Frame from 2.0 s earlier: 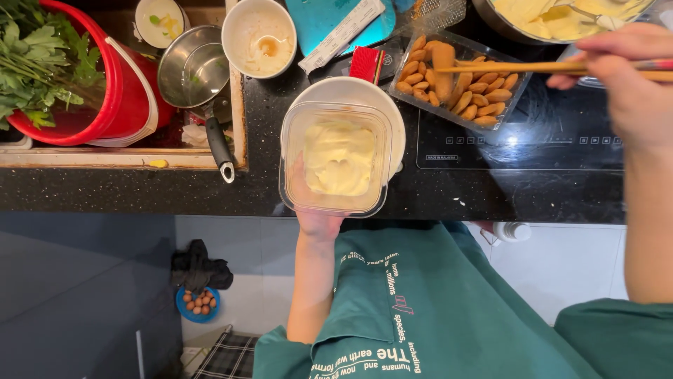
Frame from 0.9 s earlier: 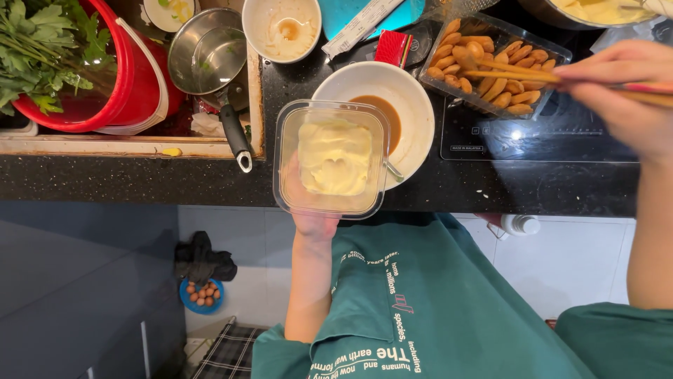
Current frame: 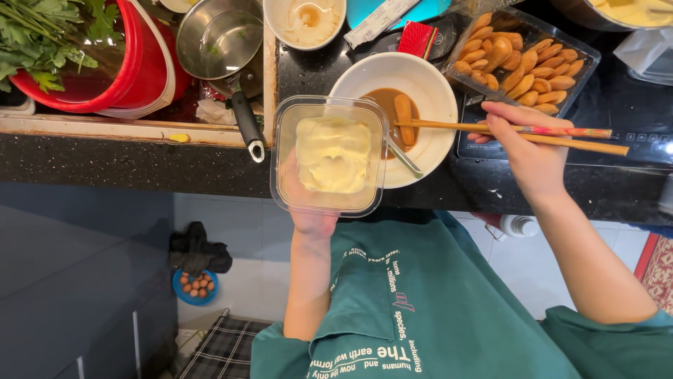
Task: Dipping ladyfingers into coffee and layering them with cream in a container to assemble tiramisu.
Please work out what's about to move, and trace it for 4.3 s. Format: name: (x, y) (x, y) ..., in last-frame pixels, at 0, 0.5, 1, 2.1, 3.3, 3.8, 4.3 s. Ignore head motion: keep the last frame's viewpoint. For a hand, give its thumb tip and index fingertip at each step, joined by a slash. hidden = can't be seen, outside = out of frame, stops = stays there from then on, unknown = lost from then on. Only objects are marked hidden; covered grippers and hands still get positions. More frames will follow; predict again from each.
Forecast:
clear square plastic container with cream: (329, 156) (332, 158) (333, 152) (354, 141) (391, 147) (374, 136) (374, 139)
pair of wooden chopsticks: (510, 133) (508, 132) (519, 130) (541, 144) (518, 176) (607, 120) (584, 125)
ladyfinger biscuit: (405, 120) (402, 123) (407, 120) (421, 96) (363, 146) (353, 137) (354, 138)
left hand: (306, 158)/(315, 135) (311, 159)/(320, 136) (302, 155)/(317, 134) (306, 149)/(332, 133) (370, 172)/(349, 150) (335, 151)/(338, 145) (373, 176)/(339, 147)
right hand: (492, 121)/(488, 106) (494, 120)/(484, 109) (509, 115)/(500, 109) (547, 138)/(534, 134) (536, 173)/(521, 159) (652, 108)/(618, 117) (573, 109)/(573, 103)

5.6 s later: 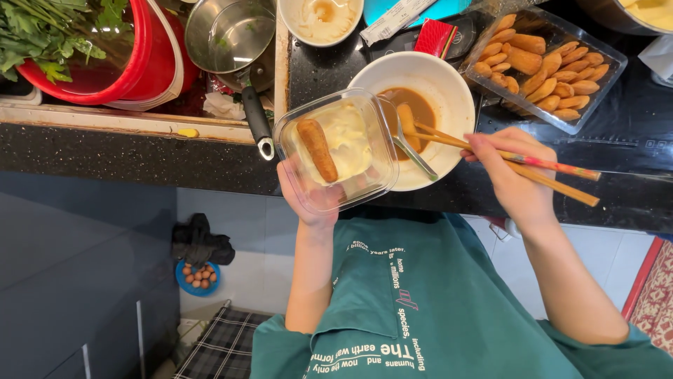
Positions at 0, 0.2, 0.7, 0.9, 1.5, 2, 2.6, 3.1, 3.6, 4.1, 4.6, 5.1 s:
clear square plastic container with cream: (336, 151) (336, 151) (342, 147) (347, 144) (353, 137) (389, 142) (397, 150) (402, 150) (310, 130) (286, 142) (391, 138) (495, 143)
pair of wooden chopsticks: (500, 159) (509, 162) (536, 167) (541, 170) (568, 172) (527, 191) (545, 178) (541, 187) (461, 146) (406, 119) (397, 123) (397, 123)
ladyfinger biscuit: (317, 149) (317, 149) (321, 147) (325, 145) (329, 141) (361, 139) (371, 145) (376, 144) (308, 140) (281, 151) (381, 137) (482, 139)
ladyfinger biscuit: (408, 126) (411, 123) (426, 110) (427, 110) (445, 100) (387, 132) (397, 145) (400, 147) (331, 136) (307, 145) (407, 141) (509, 143)
left hand: (344, 183)/(305, 161) (345, 184)/(305, 160) (344, 182)/(309, 158) (342, 171)/(313, 157) (306, 154)/(321, 141) (338, 152)/(350, 140) (340, 149)/(368, 133) (352, 154)/(358, 143) (273, 147)/(318, 131) (249, 154)/(301, 133) (387, 174)/(360, 143) (488, 177)/(456, 144)
right hand: (475, 143)/(468, 138) (489, 141)/(484, 125) (521, 144)/(517, 136) (527, 147)/(524, 142) (569, 155)/(578, 146) (536, 181)/(537, 175) (579, 168)/(576, 127) (552, 178)/(544, 148) (512, 112)/(519, 94) (360, 131)/(349, 112) outside outside

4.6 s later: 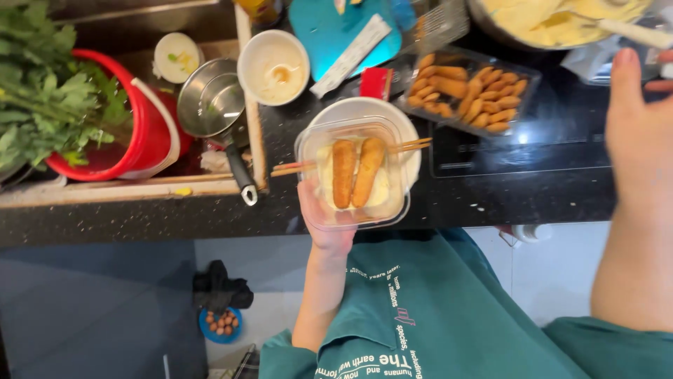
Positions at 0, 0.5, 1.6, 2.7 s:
clear square plastic container with cream: (352, 172) (447, 161) (452, 155) (457, 126)
ladyfinger biscuit: (343, 173) (435, 160) (438, 155) (441, 134)
ladyfinger biscuit: (367, 172) (461, 159) (463, 152) (466, 131)
metal spoon with white handle: (608, 24) (585, 25) (564, 28) outside
spatula with teal handle: hidden outside (587, 9) (557, 45)
left hand: (353, 204)/(326, 180) (444, 192)/(414, 167) (430, 171)/(420, 162) (427, 143)/(433, 133)
right hand: (617, 59)/(659, 47) (606, 27)/(629, 43) (583, 33)/(595, 29) outside

